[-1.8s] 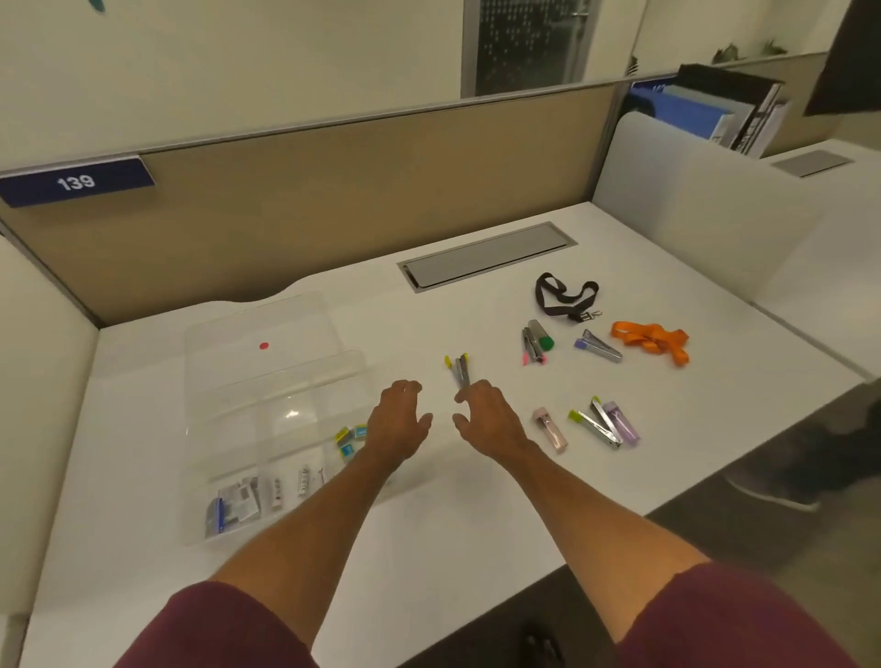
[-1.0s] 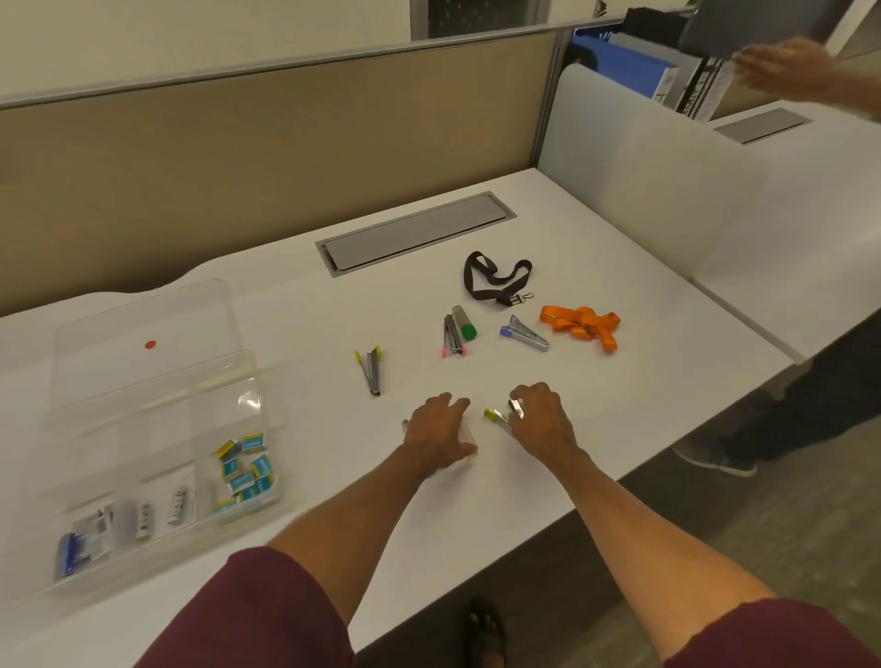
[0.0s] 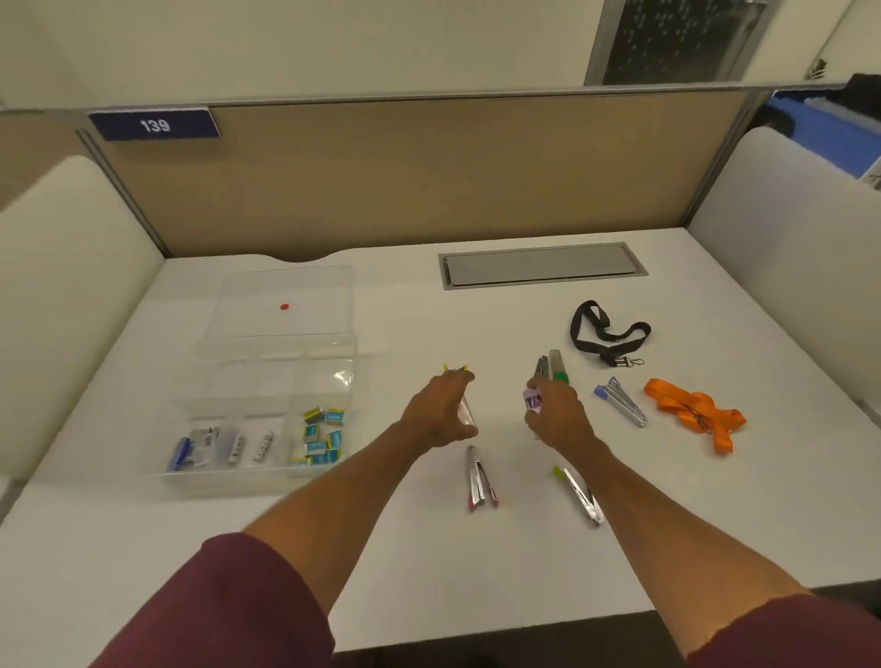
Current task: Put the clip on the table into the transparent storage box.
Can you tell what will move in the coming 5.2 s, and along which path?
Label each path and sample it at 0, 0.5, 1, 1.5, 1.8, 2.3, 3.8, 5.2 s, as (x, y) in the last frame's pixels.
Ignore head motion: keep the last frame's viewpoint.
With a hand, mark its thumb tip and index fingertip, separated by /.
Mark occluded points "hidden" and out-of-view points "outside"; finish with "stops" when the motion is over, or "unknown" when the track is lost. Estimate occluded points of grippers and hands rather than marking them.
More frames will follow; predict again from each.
pink tube: (465, 410) (331, 362) (329, 369) (326, 374) stops
purple tube: (533, 399) (376, 353) (333, 359) (342, 379) stops
green-capped tube: (557, 366) (557, 366) (557, 366) (557, 366) (557, 366) (557, 366) (402, 339) (308, 384)
left hand: (475, 430)/(469, 376) (342, 382)/(332, 322) (325, 392)/(329, 319) (341, 362)/(338, 317) (392, 365)/(395, 328) (495, 400)/(496, 374) (380, 370)/(356, 334) (385, 385)/(378, 351)
right hand: (532, 412)/(532, 389) (370, 362)/(373, 344) (324, 365)/(334, 349) (342, 355)/(351, 336) (414, 360)/(420, 346) (537, 372)/(541, 359) (394, 347)/(401, 331) (402, 383)/(410, 370)

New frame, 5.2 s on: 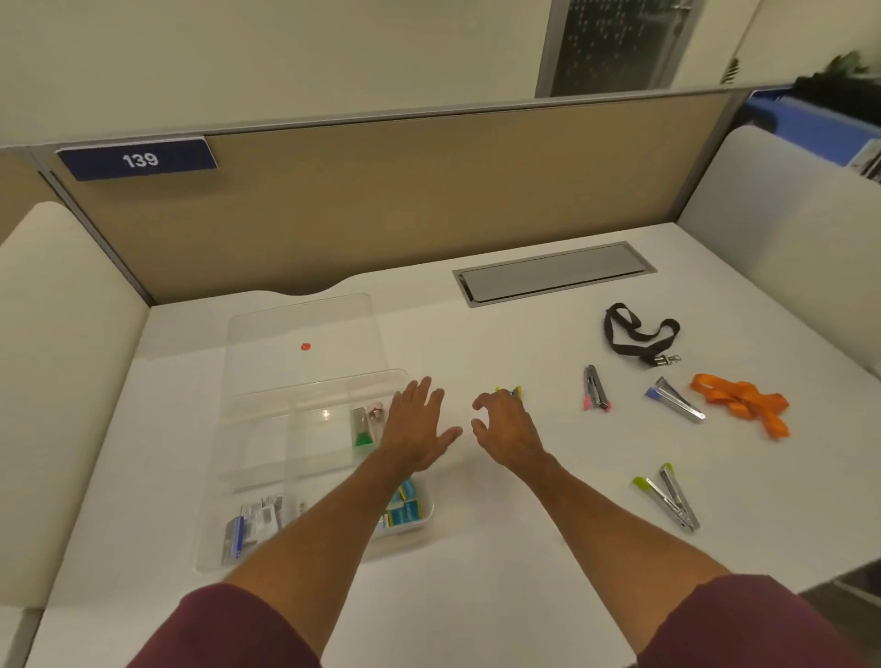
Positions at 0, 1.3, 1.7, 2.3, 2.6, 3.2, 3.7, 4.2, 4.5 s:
yellow-tipped metal clip: (516, 394) hidden hidden (325, 377) (319, 407) (318, 420) (318, 430) stops
pink-tipped metal clip: (595, 388) hidden (523, 360) (354, 382) (332, 405) (331, 415) hidden hidden hidden
left hand: (458, 422)/(438, 385) (507, 407)/(514, 384) (460, 392)/(470, 358) (317, 409)/(318, 382) (320, 427)/(310, 398) (316, 427)/(321, 419) (306, 437)/(297, 399) (329, 418)/(315, 387) (392, 412)/(375, 377)
right hand: (475, 417)/(477, 402) (579, 396)/(581, 367) (517, 379)/(516, 348) (342, 403)/(345, 382) (324, 421)/(326, 415) (321, 420)/(329, 422) (306, 432)/(328, 426) (338, 415)/(344, 394) (401, 415)/(413, 384)

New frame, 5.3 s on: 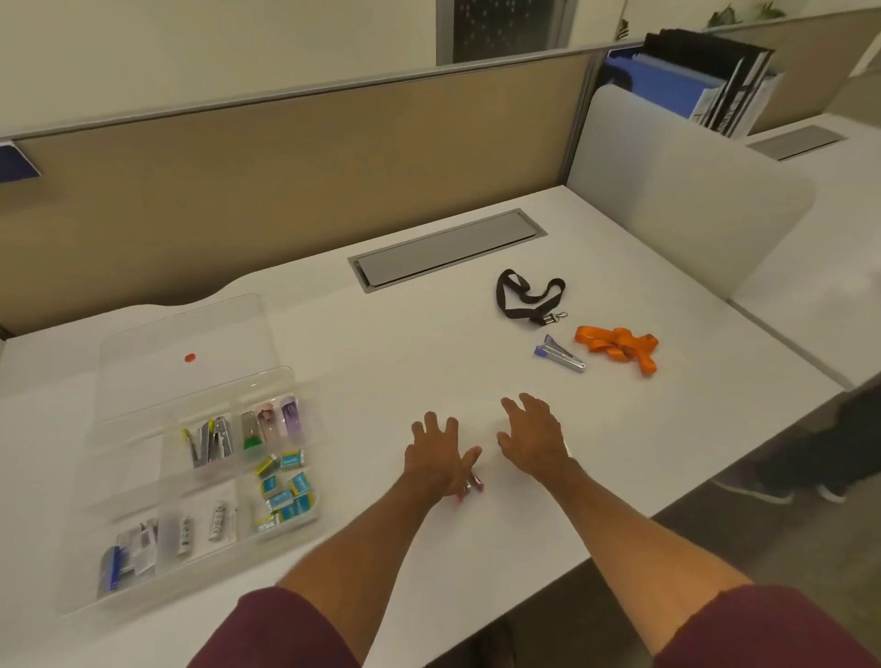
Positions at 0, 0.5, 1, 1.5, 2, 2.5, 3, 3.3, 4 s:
red-tipped metal clip: (471, 483) hidden hidden hidden (199, 439) (195, 445) (179, 449) (179, 449) hidden
green-tipped metal clip: (536, 439) (530, 438) (449, 398) (277, 391) (202, 407) (199, 413) (211, 434) stops
left hand: (478, 449)/(450, 428) (460, 469)/(455, 440) (391, 426)/(387, 395) (226, 418)/(214, 392) (200, 430)/(175, 397) (196, 418)/(176, 400) (174, 439)/(165, 409) (175, 429)/(166, 399) (356, 398)/(337, 363)
right hand: (503, 431)/(508, 400) (545, 442)/(535, 418) (454, 400)/(438, 381) (286, 400)/(272, 372) (201, 415)/(207, 371) (188, 421)/(204, 374) (201, 423)/(208, 392) (222, 408)/(231, 386) (374, 396)/(391, 360)

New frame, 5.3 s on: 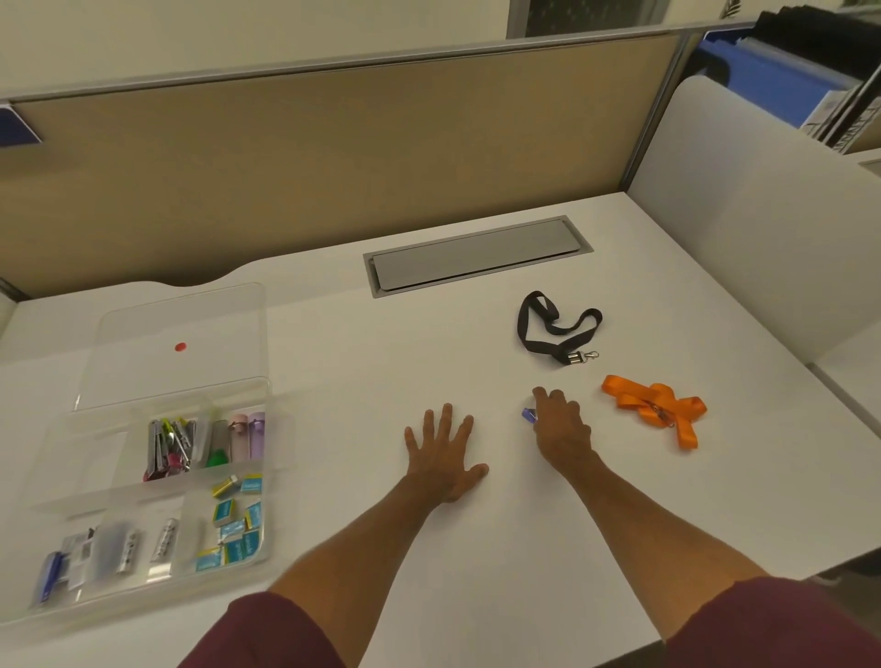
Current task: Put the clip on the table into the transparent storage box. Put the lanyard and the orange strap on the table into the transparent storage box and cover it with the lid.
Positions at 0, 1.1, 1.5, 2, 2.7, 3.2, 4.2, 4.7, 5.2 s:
blue-tipped metal clip: (531, 415) (195, 429) (162, 432) (172, 443) stops
black lanyard: (557, 328) (557, 328) (557, 328) (557, 328) (557, 328) (557, 328) (557, 328) (544, 356) (448, 343)
orange strap: (657, 405) (657, 405) (657, 405) (657, 405) (657, 405) (657, 405) (628, 378) (602, 372) (509, 361)
left hand: (485, 463)/(466, 414) (178, 472)/(142, 427) (168, 480)/(131, 437) (163, 468)/(132, 427) (350, 431)/(337, 383) (504, 402)/(492, 357) (587, 356)/(574, 312) (522, 361)/(529, 355) (439, 342)/(442, 336)
right hand: (537, 432)/(537, 393) (162, 439)/(185, 401) (134, 446)/(156, 403) (158, 434)/(177, 408) (383, 433)/(414, 406) (565, 400)/(596, 384) (652, 374)/(644, 371) (616, 368)/(610, 363) (503, 359)/(507, 343)

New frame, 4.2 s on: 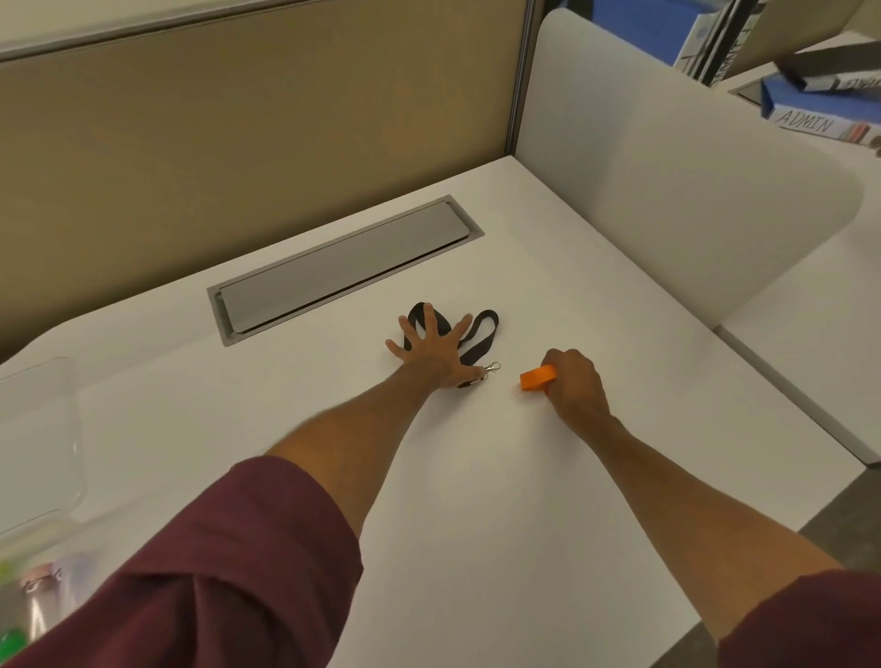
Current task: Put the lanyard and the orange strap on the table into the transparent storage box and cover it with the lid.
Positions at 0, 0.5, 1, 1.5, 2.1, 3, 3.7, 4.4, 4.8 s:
black lanyard: (452, 337) (437, 383) (302, 409) outside outside outside outside outside outside
orange strap: (540, 377) (510, 379) (394, 398) (175, 458) outside outside outside outside outside
left hand: (484, 373)/(466, 320) (411, 396)/(420, 385) (287, 413)/(293, 401) outside outside outside outside outside outside
right hand: (558, 381)/(549, 378) (517, 384)/(510, 378) (380, 408)/(384, 385) (115, 485)/(139, 446) outside outside outside outside outside

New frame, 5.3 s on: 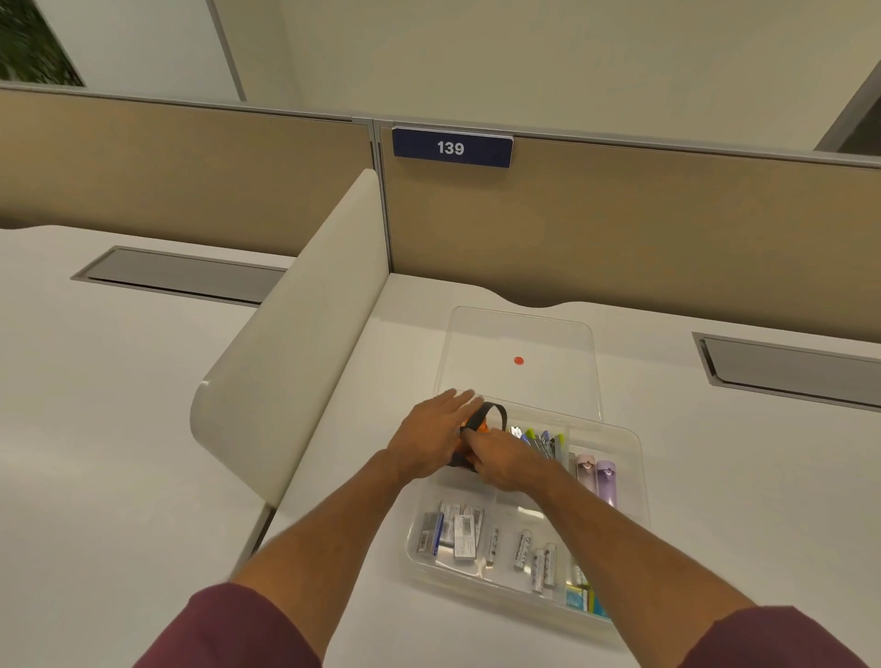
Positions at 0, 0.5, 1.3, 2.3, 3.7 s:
black lanyard: (480, 424) (479, 429) (471, 439) stops
clear lid with red dot: (519, 361) (519, 361) (519, 361) (519, 361) (536, 335)
left hand: (465, 435)/(479, 399) (476, 449)/(475, 428) (452, 439)/(448, 407) (489, 379)/(453, 343) (451, 335)/(445, 321)
right hand: (471, 455)/(467, 450) (475, 443)/(482, 403) (483, 442)/(487, 435) (574, 383)/(599, 366) (603, 368)/(630, 344)

